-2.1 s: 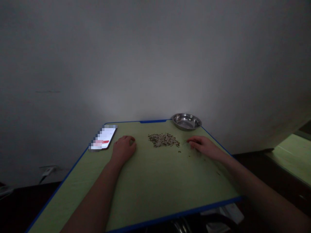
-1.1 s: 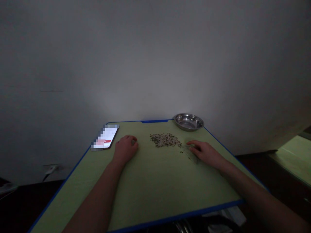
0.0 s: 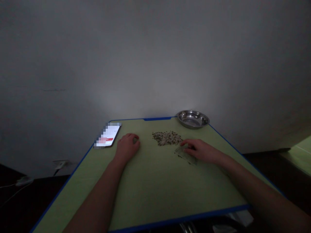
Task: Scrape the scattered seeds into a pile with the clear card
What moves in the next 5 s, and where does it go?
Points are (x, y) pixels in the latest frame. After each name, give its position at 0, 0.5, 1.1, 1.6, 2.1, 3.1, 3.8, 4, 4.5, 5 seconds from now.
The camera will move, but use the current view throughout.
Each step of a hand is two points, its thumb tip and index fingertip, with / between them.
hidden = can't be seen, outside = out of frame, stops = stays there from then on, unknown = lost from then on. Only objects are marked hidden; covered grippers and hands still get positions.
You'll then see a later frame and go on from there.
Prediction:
clear plastic card: (185, 155) (176, 161) (194, 159) (181, 173) (178, 179) (178, 191) (177, 207) (177, 206) (186, 171) (164, 164)
right hand: (185, 150)/(180, 147) (173, 156)/(168, 154) (189, 154)/(187, 153) (177, 165)/(176, 164) (173, 169)/(170, 169) (174, 181)/(170, 179) (170, 199)/(163, 200) (171, 197)/(163, 199) (182, 166)/(178, 165) (164, 159)/(161, 157)

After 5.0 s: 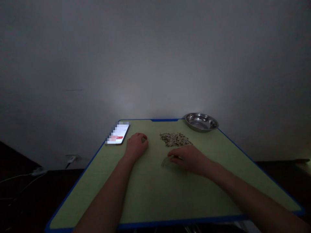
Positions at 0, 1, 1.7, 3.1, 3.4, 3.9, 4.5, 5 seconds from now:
clear plastic card: (171, 164) (176, 129) (177, 139) (182, 146) (181, 153) (183, 145) (183, 164) (196, 160)
pile of seeds: (175, 139) (175, 139) (169, 137) (175, 146) (176, 146) (177, 147) (178, 150) (179, 152)
right hand: (172, 160)/(168, 157) (175, 126)/(176, 126) (176, 136)/(174, 137) (183, 142)/(179, 144) (186, 148)/(180, 150) (181, 140)/(178, 141) (183, 159)/(177, 159) (195, 158)/(191, 161)

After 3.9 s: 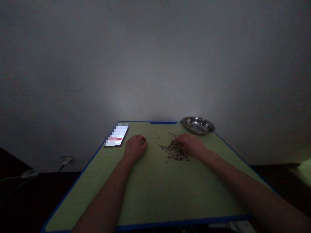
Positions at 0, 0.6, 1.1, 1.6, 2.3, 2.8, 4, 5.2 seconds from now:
clear plastic card: (181, 148) (182, 166) (194, 163) (189, 170) (176, 146) (178, 170) (168, 148) (167, 162)
pile of seeds: (176, 150) (176, 152) (177, 154) (178, 153) (171, 149) (176, 146) (165, 143) (176, 144)
right hand: (180, 142)/(176, 144) (181, 162)/(175, 162) (193, 161)/(189, 163) (186, 167)/(184, 169) (175, 141)/(174, 144) (175, 165)/(173, 168) (168, 144)/(167, 147) (168, 156)/(168, 161)

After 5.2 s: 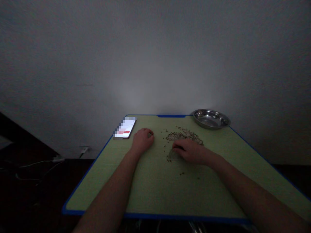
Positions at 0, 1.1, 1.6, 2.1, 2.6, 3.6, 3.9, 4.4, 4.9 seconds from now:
clear plastic card: (174, 155) (174, 155) (172, 158) (175, 161) (177, 163) (167, 161) (171, 170) (184, 166) (188, 176)
right hand: (175, 150)/(175, 154) (174, 150)/(174, 154) (172, 152)/(170, 156) (175, 154)/(173, 158) (175, 156)/(173, 160) (167, 154)/(164, 157) (167, 164)/(163, 168) (181, 160)/(179, 164) (183, 168)/(181, 169)

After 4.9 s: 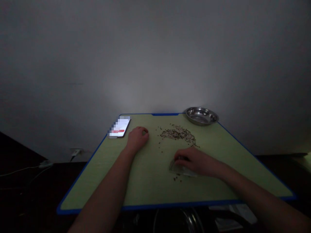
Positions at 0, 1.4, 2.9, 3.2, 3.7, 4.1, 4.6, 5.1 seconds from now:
clear plastic card: (182, 170) (183, 192) (202, 162) (210, 172) (198, 161) (189, 152) (190, 151) (186, 145)
right hand: (177, 163)/(175, 164) (179, 185)/(179, 189) (198, 154)/(202, 159) (201, 162)/(206, 168) (190, 155)/(192, 157) (185, 147)/(187, 148) (186, 146)/(188, 150) (183, 140)/(185, 142)

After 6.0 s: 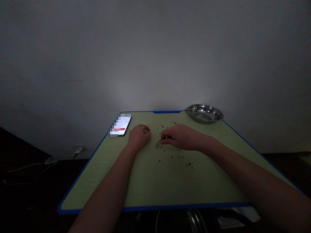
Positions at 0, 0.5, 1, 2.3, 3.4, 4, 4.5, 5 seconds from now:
clear plastic card: (164, 144) (160, 146) (169, 137) (171, 163) (182, 169) (185, 187) (186, 195) (186, 195)
right hand: (162, 143)/(164, 143) (154, 143)/(156, 143) (165, 134)/(167, 135) (166, 161)/(165, 159) (175, 162)/(176, 162) (175, 183)/(176, 181) (175, 190)/(174, 188) (177, 193)/(177, 193)

